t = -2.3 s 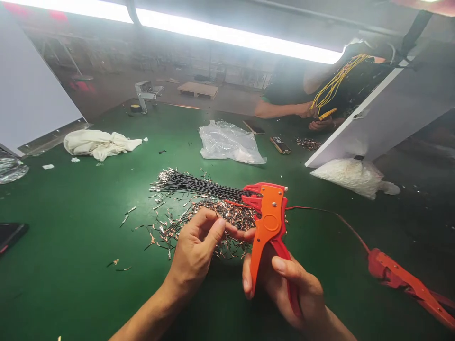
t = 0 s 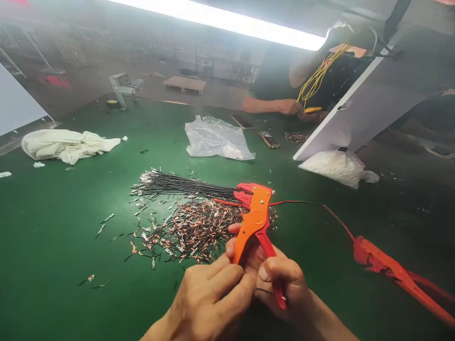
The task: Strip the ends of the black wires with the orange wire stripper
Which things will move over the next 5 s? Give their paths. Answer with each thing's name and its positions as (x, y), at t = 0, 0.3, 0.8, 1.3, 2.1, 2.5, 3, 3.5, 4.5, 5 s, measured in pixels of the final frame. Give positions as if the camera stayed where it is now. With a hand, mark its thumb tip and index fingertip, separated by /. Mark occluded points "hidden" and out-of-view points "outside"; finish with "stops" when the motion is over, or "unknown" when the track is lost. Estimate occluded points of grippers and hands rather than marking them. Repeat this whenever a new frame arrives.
orange wire stripper: (257, 219) (259, 234) (243, 247) (241, 251) (242, 243) (242, 242) (242, 242) (242, 245) (269, 228) (261, 250)
short black wire piece: (262, 290) (217, 229) hidden hidden hidden hidden hidden hidden hidden (269, 313)
left hand: (243, 290)/(259, 287) (210, 242)/(216, 237) (216, 252)/(228, 246) (216, 255)/(225, 261) (216, 247)/(225, 252) (221, 253)/(225, 272) (220, 254)/(228, 265) (220, 255)/(227, 273) (229, 266)/(241, 260) (253, 303)/(257, 309)
right hand: (262, 280)/(237, 231) (253, 297)/(233, 247) (244, 307)/(223, 266) (237, 298)/(214, 261) (235, 266)/(231, 279) (238, 264)/(232, 278) (244, 269)/(231, 287) (244, 269)/(227, 299) (263, 275)/(244, 252) (263, 259)/(244, 293)

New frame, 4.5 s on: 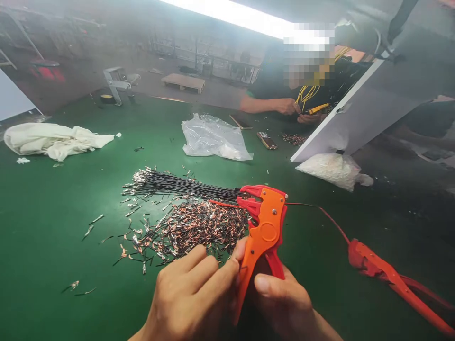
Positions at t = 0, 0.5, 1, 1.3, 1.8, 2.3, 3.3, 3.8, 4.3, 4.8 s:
orange wire stripper: (267, 232) (258, 254) (275, 269) (281, 264) (272, 261) (264, 222) (257, 250) (270, 233) (268, 233) (251, 259)
short black wire piece: hidden (266, 325) (242, 296) (217, 277) (217, 275) (218, 266) (222, 250) (225, 253) (215, 245) hidden
left hand: (225, 272)/(237, 266) (250, 314)/(254, 321) (235, 293)/(244, 294) (219, 278)/(231, 268) (224, 273)/(232, 267) (247, 297)/(258, 310) (211, 262)/(223, 247) (214, 253)/(221, 260) (206, 248)/(210, 259) (208, 259)/(212, 276)
right hand: (260, 282)/(241, 257) (260, 264)/(240, 300) (307, 315)/outside (280, 336)/(245, 294) (272, 326)/(239, 285) (267, 283)/(246, 238) (259, 301)/(228, 255) (278, 280)/(241, 251) (271, 283)/(241, 246) (250, 319)/(221, 276)

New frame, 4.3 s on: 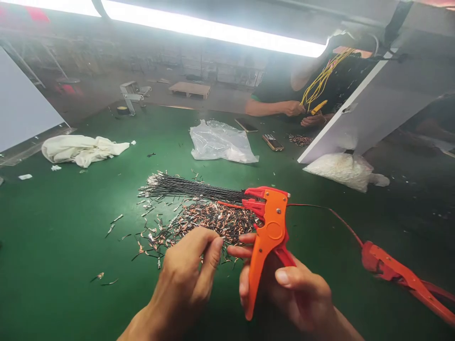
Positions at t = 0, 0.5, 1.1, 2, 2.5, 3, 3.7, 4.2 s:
orange wire stripper: (274, 231) (258, 255) (249, 262) (250, 260) (246, 259) (253, 248) (279, 228) (275, 227)
left hand: (215, 244)/(220, 255) (217, 254)/(222, 269) (229, 264)/(229, 282) (230, 263)/(230, 284) (225, 261)/(227, 282) (225, 263)/(228, 289) (206, 229)/(210, 223) (201, 220)/(211, 217)
right hand: (277, 277)/(248, 242) (257, 309)/(230, 270) (248, 304)/(227, 296) (245, 297)/(238, 306) (243, 286)/(239, 304) (248, 274)/(239, 278) (266, 248)/(253, 246) (262, 246)/(252, 243)

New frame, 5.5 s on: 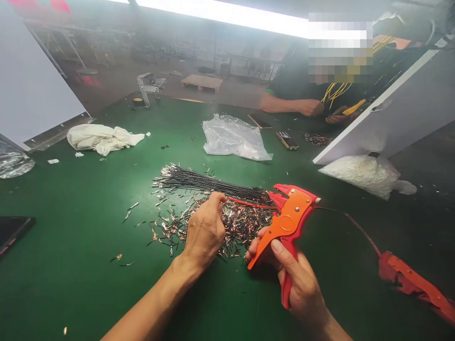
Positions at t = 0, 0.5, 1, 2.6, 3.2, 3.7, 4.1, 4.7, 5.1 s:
orange wire stripper: (287, 224) (281, 228) (267, 234) (265, 253) (270, 258) (273, 247) (280, 239) (265, 214) (252, 157)
left hand: (216, 207)/(224, 204) (229, 210)/(231, 212) (241, 224)/(238, 224) (246, 255)/(249, 274) (240, 255)/(248, 276) (236, 249)/(243, 271) (228, 236)/(233, 247) (223, 236)/(233, 239) (225, 238)/(235, 240)
right hand: (274, 242)/(262, 239) (274, 250)/(255, 249) (269, 259)/(245, 262) (267, 293)/(238, 270) (270, 293)/(244, 295) (266, 272)/(250, 280) (273, 270)/(251, 259) (264, 241)/(260, 212) (251, 179)/(238, 176)

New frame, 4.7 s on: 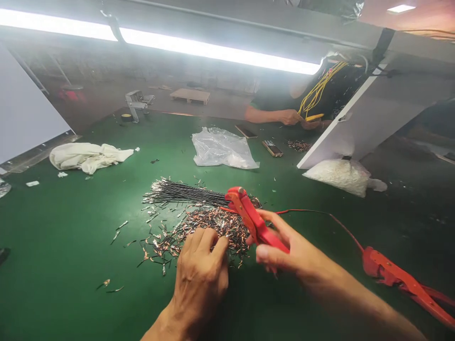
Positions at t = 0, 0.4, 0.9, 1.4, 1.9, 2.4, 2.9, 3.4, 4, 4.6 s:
orange wire stripper: (255, 223) (238, 169) (223, 181) (223, 178) (226, 162) (232, 131) (234, 197) (235, 234) (246, 225) (245, 227)
long black wire: hidden hidden hidden hidden hidden hidden (163, 216) (168, 204) (128, 264) (162, 222)
left hand: (217, 248)/(226, 251) (218, 250)/(229, 251) (218, 248)/(228, 250) (216, 247)/(226, 247) (215, 241)/(224, 232) (219, 238)/(223, 221) (215, 237)/(216, 215) (219, 246)/(226, 252) (233, 251)/(238, 256) (231, 242)/(232, 246)
right hand: (254, 249)/(250, 220) (240, 190)/(227, 187) (223, 195)/(223, 199) (223, 191)/(222, 192) (225, 180)/(224, 181) (232, 154)/(229, 155) (231, 225)/(231, 227) (236, 262)/(226, 265) (244, 249)/(235, 252) (243, 251)/(233, 250)

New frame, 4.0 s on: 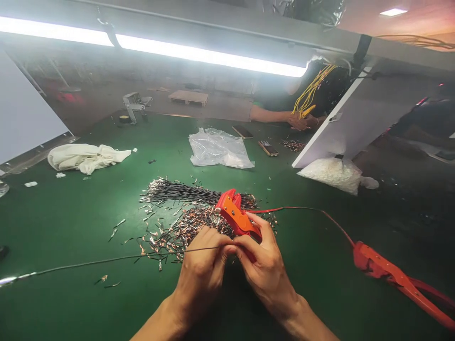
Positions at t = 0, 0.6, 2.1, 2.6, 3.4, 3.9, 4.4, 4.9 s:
orange wire stripper: (240, 221) (239, 223) (246, 220) (254, 217) (259, 218) (256, 223) (252, 229) (255, 227)
long black wire: (124, 258) (158, 219) hidden hidden (173, 223) (160, 246) (165, 258) (156, 251)
left hand: (227, 245)/(232, 250) (225, 237)/(226, 241) (228, 247)/(224, 261) (221, 227)/(215, 229) (210, 226)/(208, 222) (203, 228)/(208, 220) (213, 239)/(222, 228) (198, 230)/(204, 225)
right hand: (237, 244)/(230, 247) (237, 246)/(227, 245) (239, 241)/(232, 239) (247, 239)/(243, 241) (259, 253)/(254, 216) (249, 248)/(242, 231) (249, 265)/(231, 230) (247, 260)/(234, 231)

